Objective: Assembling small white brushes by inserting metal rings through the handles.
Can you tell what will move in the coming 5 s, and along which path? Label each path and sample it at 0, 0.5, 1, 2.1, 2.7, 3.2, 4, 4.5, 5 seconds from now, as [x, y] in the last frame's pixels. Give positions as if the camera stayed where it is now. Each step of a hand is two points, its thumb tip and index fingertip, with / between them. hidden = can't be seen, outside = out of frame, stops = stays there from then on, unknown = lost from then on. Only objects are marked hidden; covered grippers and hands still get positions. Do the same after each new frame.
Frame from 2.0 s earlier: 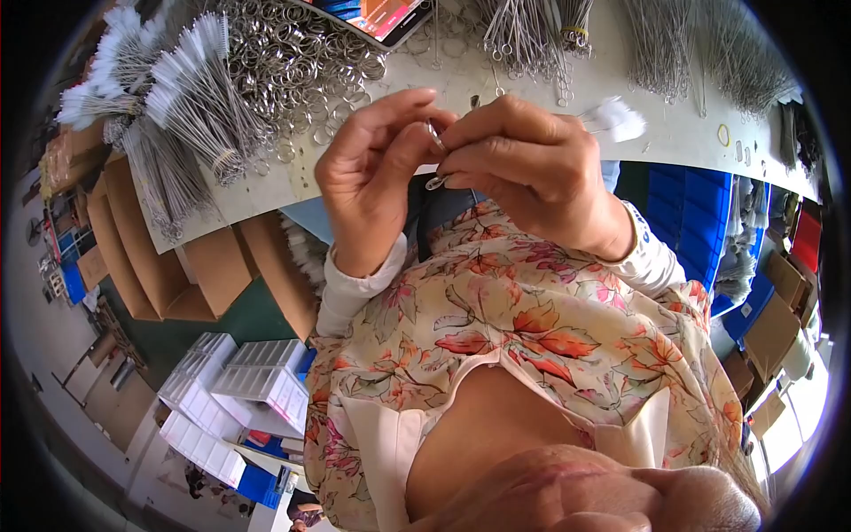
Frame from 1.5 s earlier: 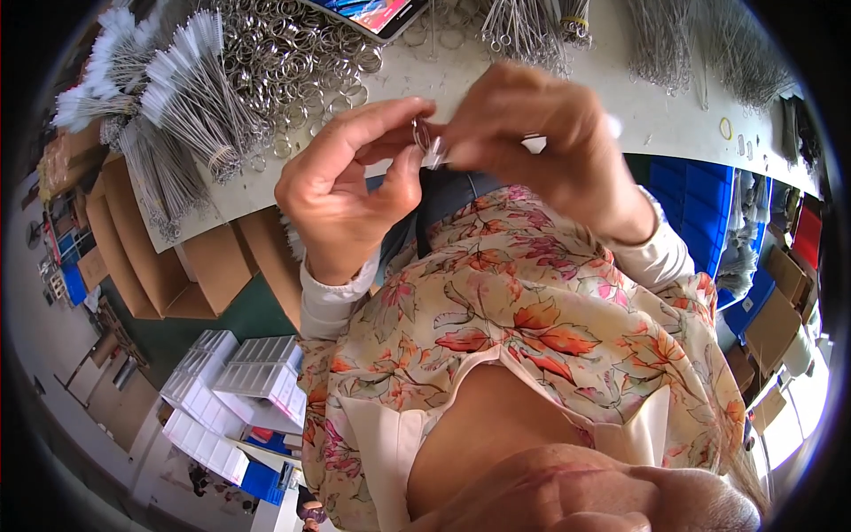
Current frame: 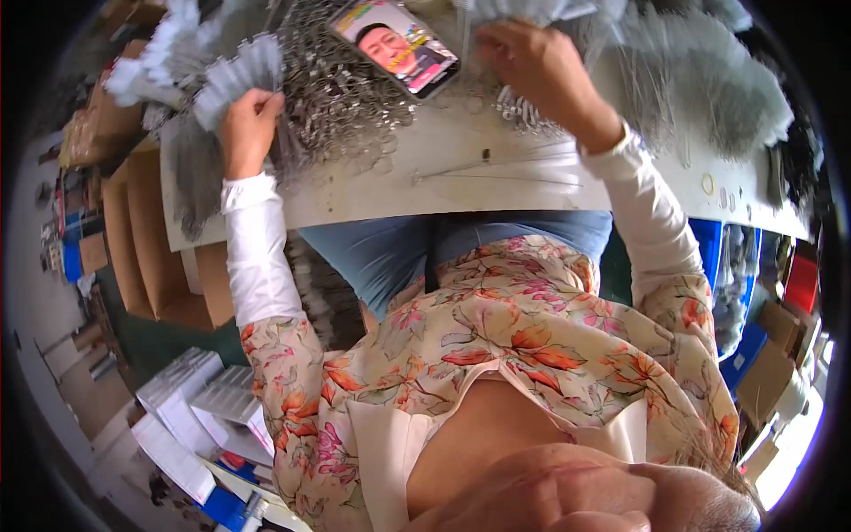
metal split ring: [416, 178] [416, 178] [416, 178] [416, 178] [416, 178] [416, 178] [416, 178] [416, 170] [454, 186]
bunch of white wire brushes: [512, 166] [512, 166] [512, 166] [512, 166] [512, 166] [512, 166] [512, 166] [502, 157] [538, 190]
bunch of white wire brushes: hidden outside [660, 47] [759, 102] [529, 115] [586, 153] [574, 243] [608, 196] [554, 207]
left hand: [283, 96]/[274, 103] [195, 133]/[186, 150] [206, 156]/[206, 161] [198, 168]/[217, 151] [508, 132]/[513, 93] [508, 171]/[492, 107] [530, 244]/[531, 214] [418, 170]/[409, 170] [442, 182]/[453, 168]
right hand: [486, 49]/[486, 40] outside [674, 57]/[670, 58] [756, 94]/[758, 93] [499, 154]/[483, 120] [614, 74]/[593, 82] [567, 235]/[558, 235] [543, 184]/[538, 178] [494, 208]/[488, 199]

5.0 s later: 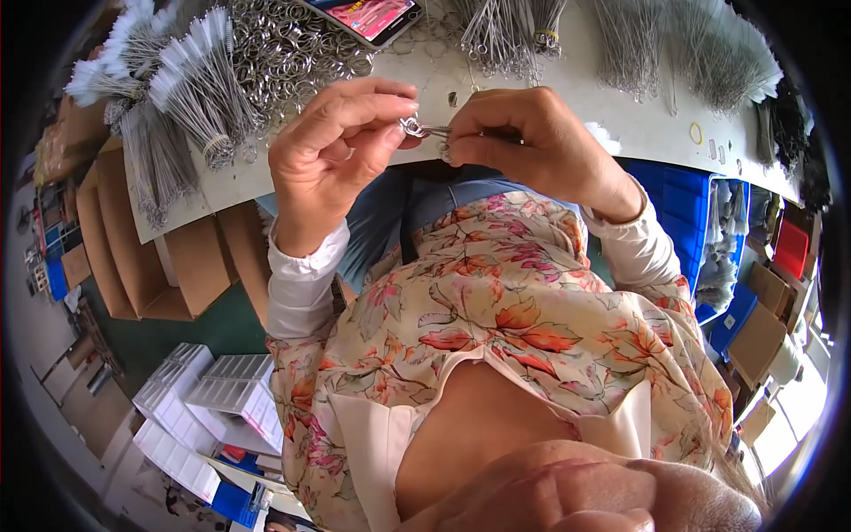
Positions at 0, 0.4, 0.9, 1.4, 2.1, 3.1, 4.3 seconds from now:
metal split ring: [410, 126] [414, 109] [418, 90] [407, 104] [350, 135] hidden hidden
bunch of white wire brushes: [512, 134] [452, 150] [450, 139] [428, 144] [391, 158] [298, 274] hidden
bunch of white wire brushes: [532, 146] [475, 110] [458, 110] [451, 137] [386, 169] [292, 282] hidden
left hand: [396, 125]/[406, 106] [409, 123]/[395, 76] [411, 99]/[402, 52] [397, 91]/[401, 68] [336, 147]/[350, 126] [321, 233]/[317, 225] [140, 233]/[136, 227]
right hand: [460, 152]/[454, 143] [472, 99]/[459, 115] [440, 78]/[430, 96] [441, 99]/[427, 99] [383, 136]/[376, 133] [343, 148]/[345, 144] [412, 195]/[410, 193]

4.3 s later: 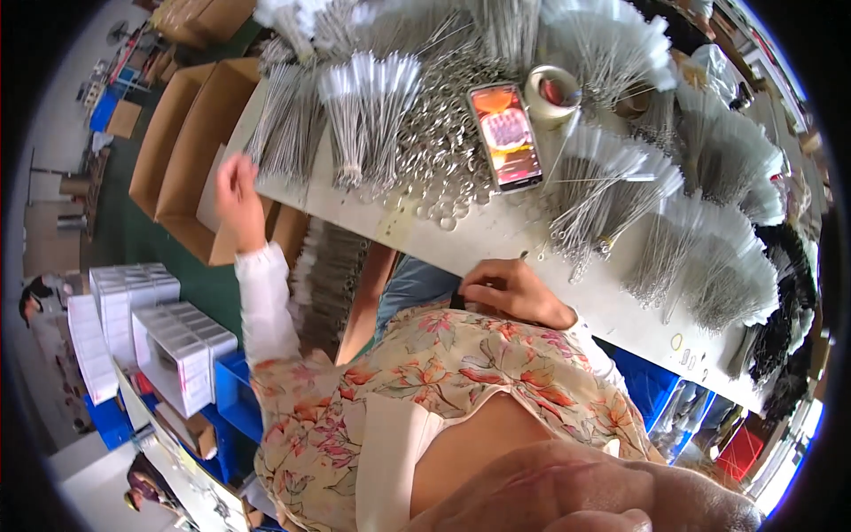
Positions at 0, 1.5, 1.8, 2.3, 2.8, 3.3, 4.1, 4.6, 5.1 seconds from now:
bunch of white wire brushes: hidden hidden [659, 108] [687, 79] hidden hidden [679, 95] [629, 98] [622, 227]
left hand: [244, 163]/[242, 155] [458, 3]/[443, 12] outside outside [328, 73]/[348, 85] [321, 96]/[345, 101] [315, 150]/[337, 160] [604, 124]/[615, 110] [569, 229]/[588, 191]
right hand: [470, 290]/[467, 289] [600, 194]/[598, 189] [661, 102]/[660, 110] [682, 81]/[676, 85] [772, 175]/[775, 183] [793, 136]/[787, 127] [685, 103]/[682, 104] [615, 117]/[601, 105] [648, 180]/[628, 177]

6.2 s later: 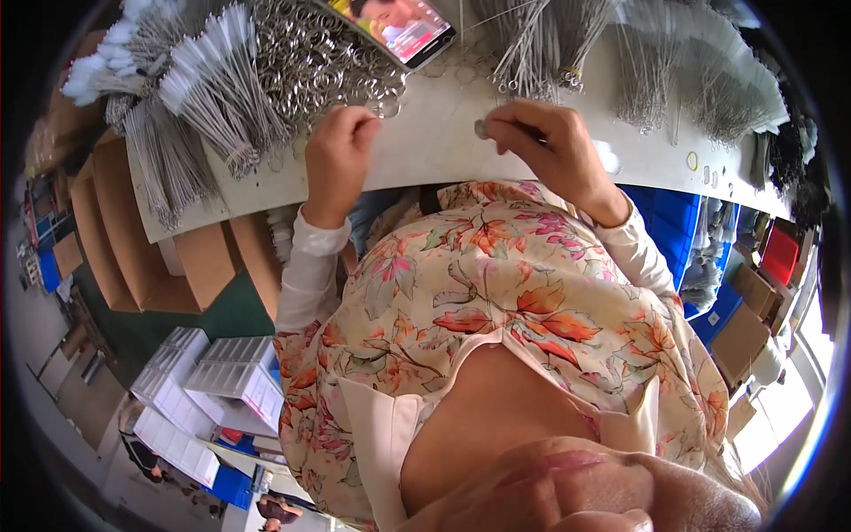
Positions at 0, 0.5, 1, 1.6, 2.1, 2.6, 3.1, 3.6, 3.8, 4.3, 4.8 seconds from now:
bunch of white wire brushes: [552, 144] [512, 114] [514, 119] [551, 106] [461, 88] [443, 107] [510, 142] [518, 145] stops
metal split ring: [372, 117] [419, 84] [428, 96] [428, 112] [414, 88] [405, 88] [424, 146] stops
bunch of white wire brushes: hidden hidden hidden hidden hidden hidden hidden outside outside [705, 56] [661, 35]
left hand: [378, 121]/[369, 120] [402, 78]/[411, 59] [410, 89]/[419, 66] [414, 106]/[433, 80] [413, 107]/[395, 53] [379, 97]/[389, 51] [243, 65]/[229, 76] [237, 66]/[237, 72] [172, 78]/[177, 74] [175, 139]/[171, 140] [153, 143]/[156, 143]
right hand: [497, 131]/[493, 128] [438, 125]/[432, 114] [449, 135]/[444, 122] [461, 146]/[449, 140] [451, 76]/[438, 92] [438, 69]/[419, 97] [444, 146]/[442, 137] outside outside [707, 61]/[700, 55] [658, 45]/[661, 44]

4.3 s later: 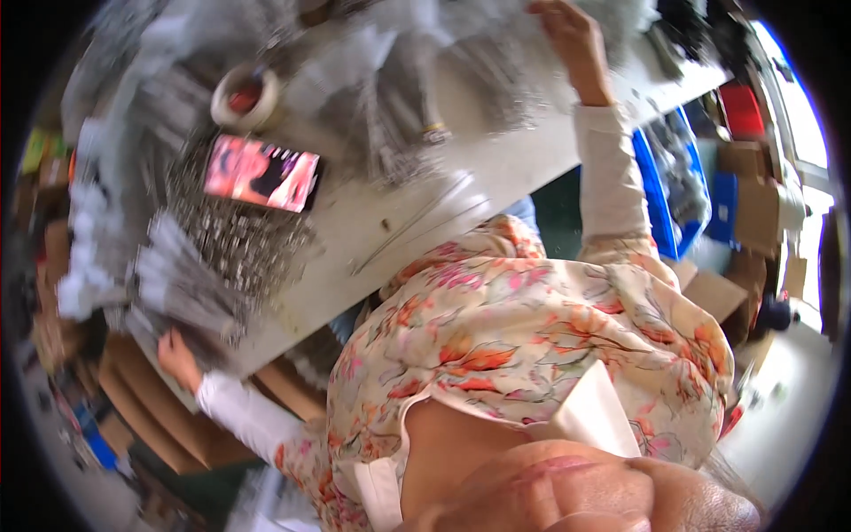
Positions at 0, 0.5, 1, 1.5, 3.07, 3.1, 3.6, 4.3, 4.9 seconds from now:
bunch of white wire brushes: [423, 223] [423, 223] [423, 223] [423, 223] [423, 223] [423, 223] [407, 241] [375, 263] [329, 287]
metal split ring: [355, 267] [355, 267] [355, 267] [355, 267] hidden hidden [343, 273] [326, 272] [274, 290]
bunch of white wire brushes: [539, 8] [496, 18] [528, 5] outside [460, 239] [472, 226] [499, 199] [384, 261] [312, 268]
left hand: [173, 329]/[171, 330] [158, 339]/[159, 338] [137, 345]/[136, 333] [202, 335]/[203, 305] [401, 260]/[381, 246] [392, 256]/[371, 240] [346, 272]/[342, 272] [327, 275]/[312, 249] [273, 286]/[236, 268]
right hand: [543, 12]/[534, 11] [499, 31]/[502, 26] outside/[597, 1] outside [453, 234]/[450, 242] [468, 224]/[463, 231] [439, 223]/[433, 218] [366, 270]/[360, 270] [291, 270]/[284, 265]

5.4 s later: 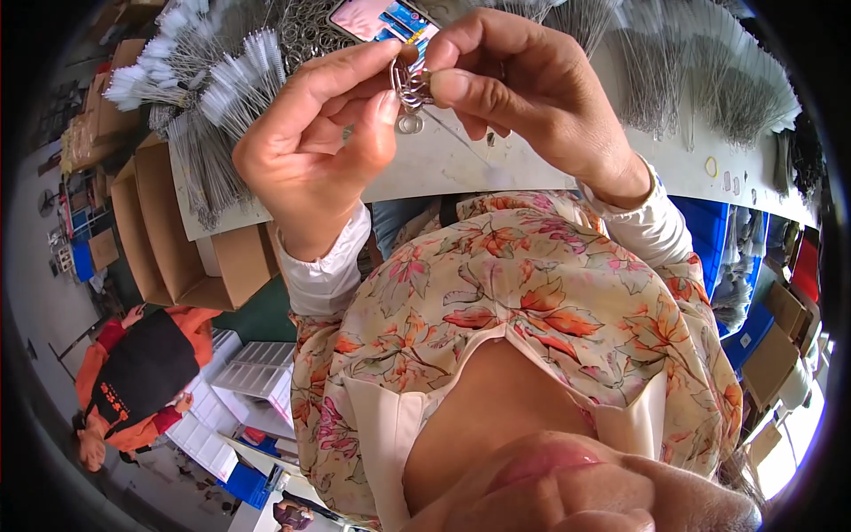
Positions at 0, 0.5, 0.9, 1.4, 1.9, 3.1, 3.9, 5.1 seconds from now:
bunch of white wire brushes: [449, 128] [455, 124] [468, 123] [473, 143] [452, 121] [305, 127] [276, 158] hidden
metal split ring: [400, 77] [415, 73] [403, 60] [422, 81] [398, 89] [257, 104] [250, 159] hidden
bunch of white wire brushes: [459, 96] [465, 89] [469, 94] [484, 123] [499, 127] [311, 129] [278, 157] hidden
left hand: [384, 97]/[378, 45] [391, 86]/[391, 37] [386, 77]/[381, 31] [404, 88]/[411, 47] [367, 74]/[393, 65] [228, 113]/[258, 85] [229, 147]/[254, 137] [342, 238]/[337, 234]
right hand: [438, 85]/[426, 79] [441, 69]/[437, 60] [447, 70]/[442, 60] [457, 77]/[435, 73] [443, 101]/[436, 97] [410, 54]/[399, 44] [282, 159]/[275, 135] [396, 181]/[400, 182]

